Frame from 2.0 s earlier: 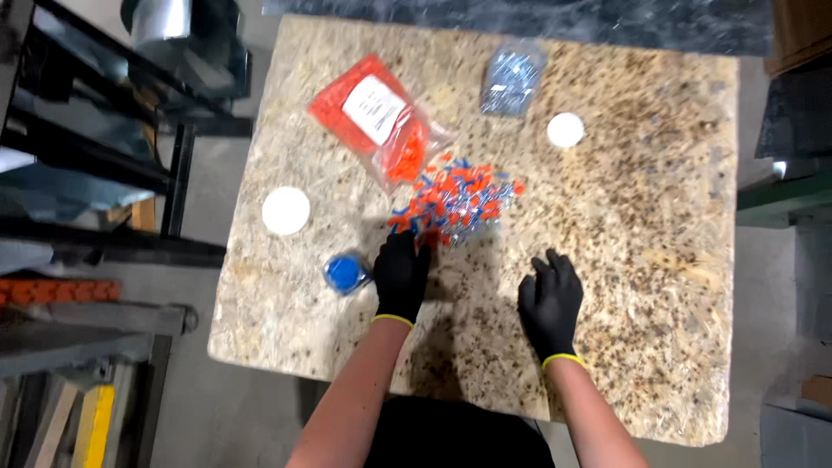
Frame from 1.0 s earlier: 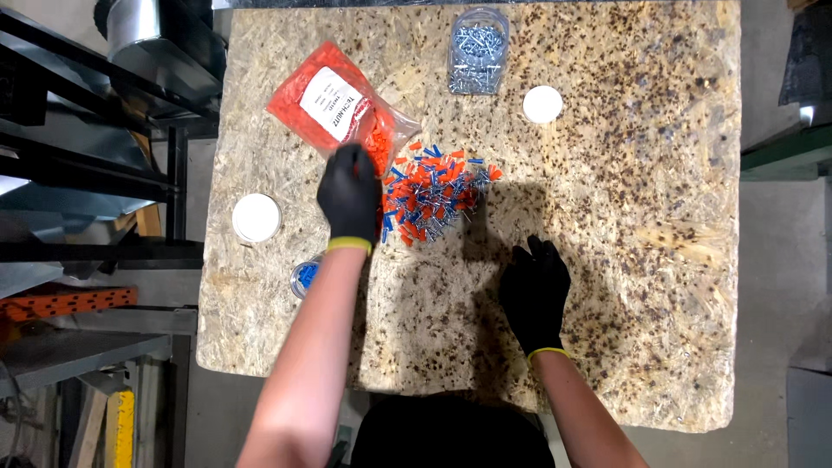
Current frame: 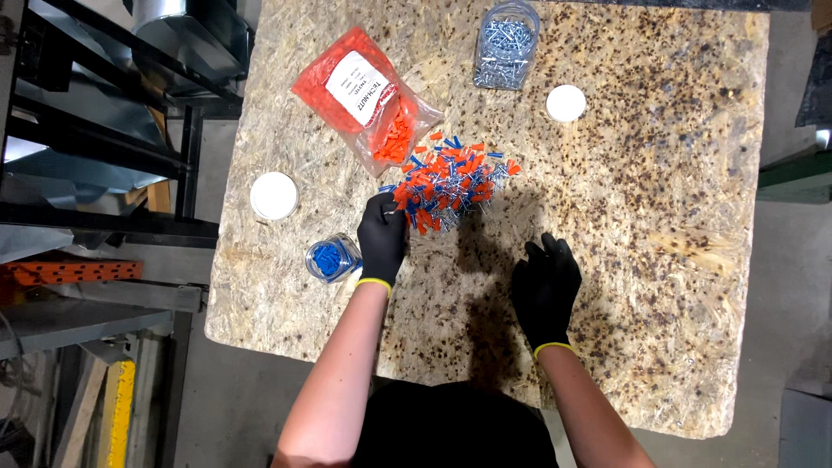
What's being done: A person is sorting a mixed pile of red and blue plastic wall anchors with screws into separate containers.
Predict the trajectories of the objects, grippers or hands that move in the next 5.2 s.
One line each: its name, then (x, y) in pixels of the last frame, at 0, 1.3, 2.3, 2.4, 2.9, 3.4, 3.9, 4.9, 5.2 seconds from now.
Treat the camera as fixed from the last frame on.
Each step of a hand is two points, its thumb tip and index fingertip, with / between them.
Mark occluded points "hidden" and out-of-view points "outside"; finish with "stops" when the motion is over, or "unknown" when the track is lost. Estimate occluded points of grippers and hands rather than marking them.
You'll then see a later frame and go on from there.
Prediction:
left hand: (392, 206)/(392, 197) (394, 203)/(389, 200) (408, 189)/(405, 209) (417, 228)/(409, 244) (431, 281)/(420, 283) (426, 281)/(420, 278) (432, 288)/(421, 287) (419, 255)/(416, 250) (421, 219)/(408, 216)
right hand: (523, 260)/(530, 246) (523, 258)/(529, 244) (521, 258)/(526, 244) (522, 259)/(524, 246) (397, 226)/(404, 209) (366, 205)/(369, 198) (446, 184)/(455, 169) (506, 259)/(515, 243) (506, 259)/(515, 244)

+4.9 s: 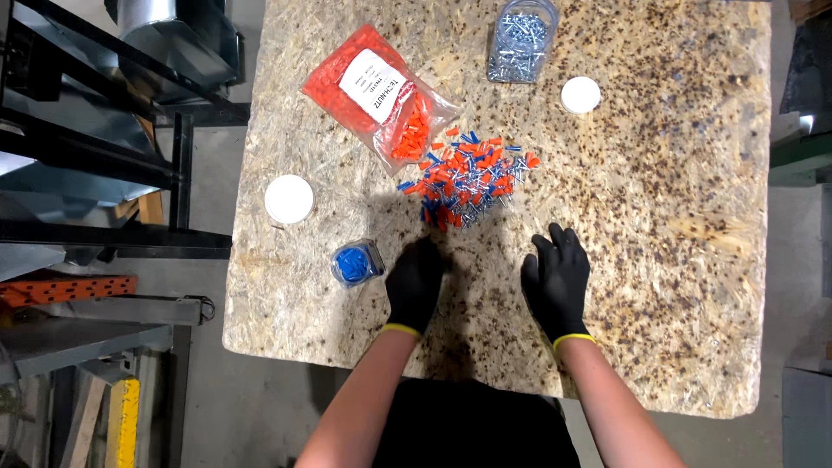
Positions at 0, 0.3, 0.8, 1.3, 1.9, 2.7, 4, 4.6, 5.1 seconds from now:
orange plastic wire nut: hidden hidden (425, 210) (411, 120) hidden hidden hidden hidden hidden
left hand: (439, 255)/(434, 250) (438, 219)/(425, 216) (435, 233)/(432, 226) (419, 131)/(409, 132) (450, 289)/(438, 287) (451, 287)/(445, 288) (448, 287)/(445, 304) (457, 290)/(444, 294) (456, 285)/(443, 299)
right hand: (528, 255)/(536, 238) (530, 254)/(537, 239) (531, 254)/(537, 239) (529, 258)/(535, 242) (512, 243)/(518, 229) (470, 233)/(473, 230) (548, 155)/(554, 157) (496, 213)/(501, 218) (536, 220)/(536, 204)

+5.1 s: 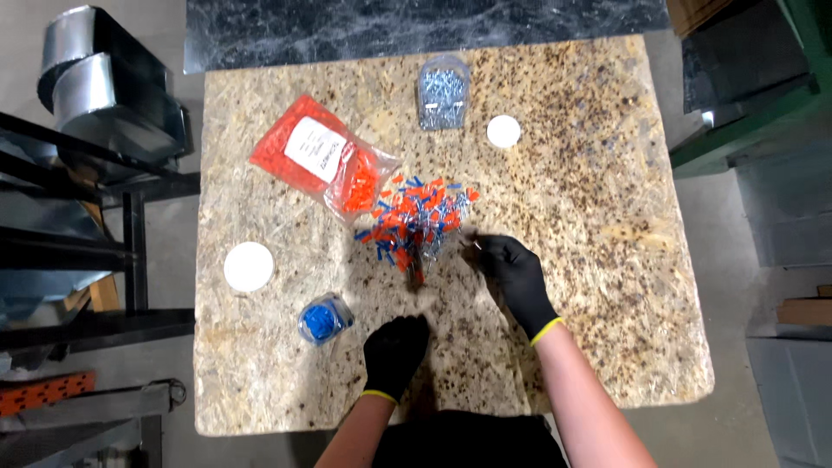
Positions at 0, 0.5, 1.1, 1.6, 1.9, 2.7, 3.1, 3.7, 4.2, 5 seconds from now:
orange plastic wire nut: hidden hidden hidden (470, 221) (470, 221) (470, 221) (470, 221) (413, 199) (369, 182) hidden
left hand: (425, 321)/(415, 337) (422, 325)/(420, 341) (429, 327)/(414, 337) (426, 323)/(414, 333) (429, 325)/(414, 334) (421, 327)/(418, 347) (435, 341)/(426, 324) (430, 330)/(419, 331) (429, 323)/(419, 335) (424, 331)/(418, 326)
right hand: (485, 249)/(483, 233) (458, 74)/(459, 81) (470, 245)/(480, 237) (463, 238)/(469, 246) (491, 252)/(482, 253) (470, 97)/(471, 97) (487, 232)/(498, 231) (470, 248)/(481, 253) (363, 189)/(367, 187) (434, 269)/(443, 262)

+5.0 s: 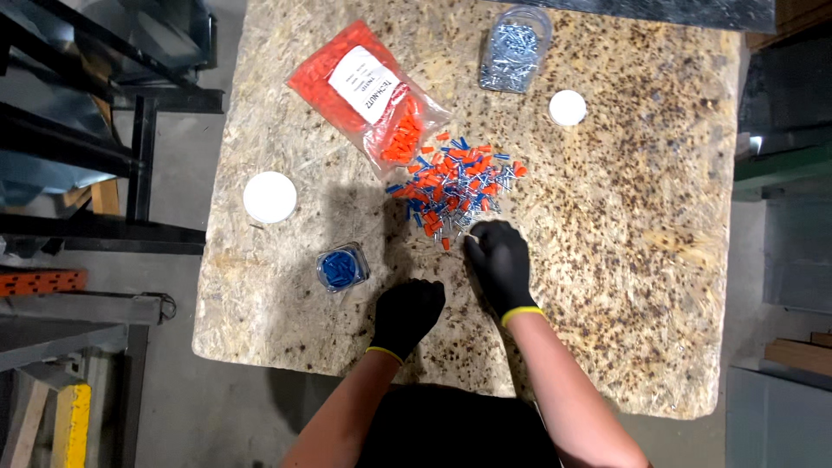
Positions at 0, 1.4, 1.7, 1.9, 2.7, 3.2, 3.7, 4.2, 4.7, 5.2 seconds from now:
left hand: (440, 299)/(433, 292) (435, 285)/(426, 300) (432, 268)/(427, 281) (434, 271)/(432, 283) (439, 292)/(432, 303) (437, 290)/(426, 310) (424, 329)/(409, 350) (444, 286)/(424, 309) (451, 296)/(432, 306) (450, 296)/(433, 304)
right hand: (464, 238)/(474, 232) (556, 98)/(540, 91) (549, 8)/(550, 4) (558, 41)/(561, 36) (482, 227)/(482, 232) (528, 211)/(530, 235) (541, 28)/(553, 27) (493, 226)/(497, 233) (462, 230)/(473, 225) (460, 226)/(475, 229)

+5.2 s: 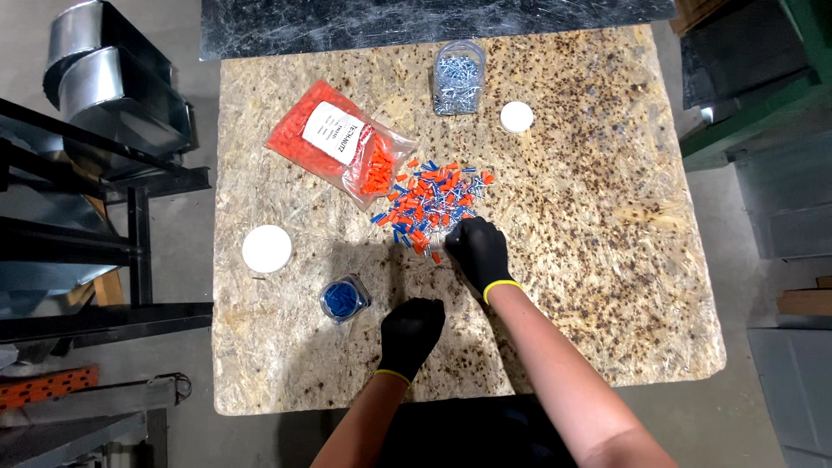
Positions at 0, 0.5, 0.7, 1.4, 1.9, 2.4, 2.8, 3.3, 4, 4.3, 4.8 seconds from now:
silver screw: hidden hidden (469, 233) (461, 56) hidden hidden hidden hidden hidden hidden hidden
right hand: (445, 240)/(459, 239) (459, 242)/(462, 239) (472, 245)/(477, 246) (474, 63)/(471, 54) (470, 219)/(472, 214) (456, 213)/(467, 221) (454, 219)/(462, 213) (461, 213)/(468, 221) (462, 221)/(470, 221) (463, 218)/(474, 221) (461, 218)/(465, 212)

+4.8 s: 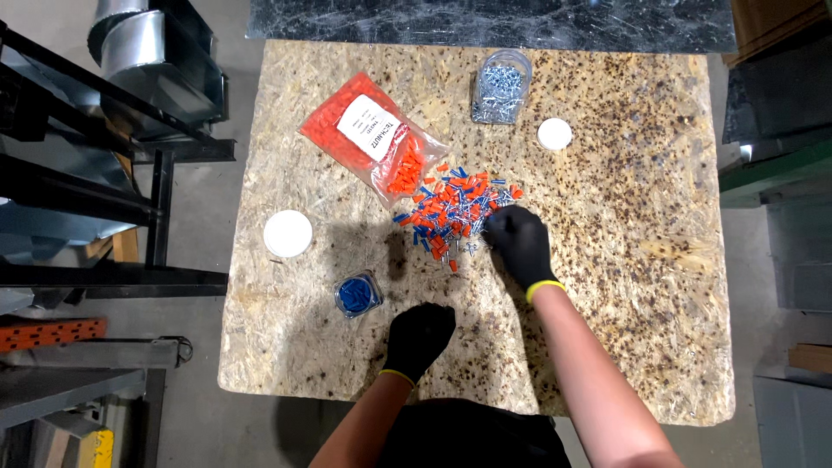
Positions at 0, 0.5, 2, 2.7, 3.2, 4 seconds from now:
left hand: (456, 316)/(444, 316) (454, 318)/(443, 320) (458, 318)/(444, 323) (453, 317)/(439, 326) (450, 310)/(440, 313) (418, 240)/(413, 237)
right hand: (484, 228)/(489, 223) (448, 253)/(447, 246) (394, 222)/(407, 222) (497, 253)/(492, 245) (379, 292)/(381, 270) (524, 277)/(527, 263)

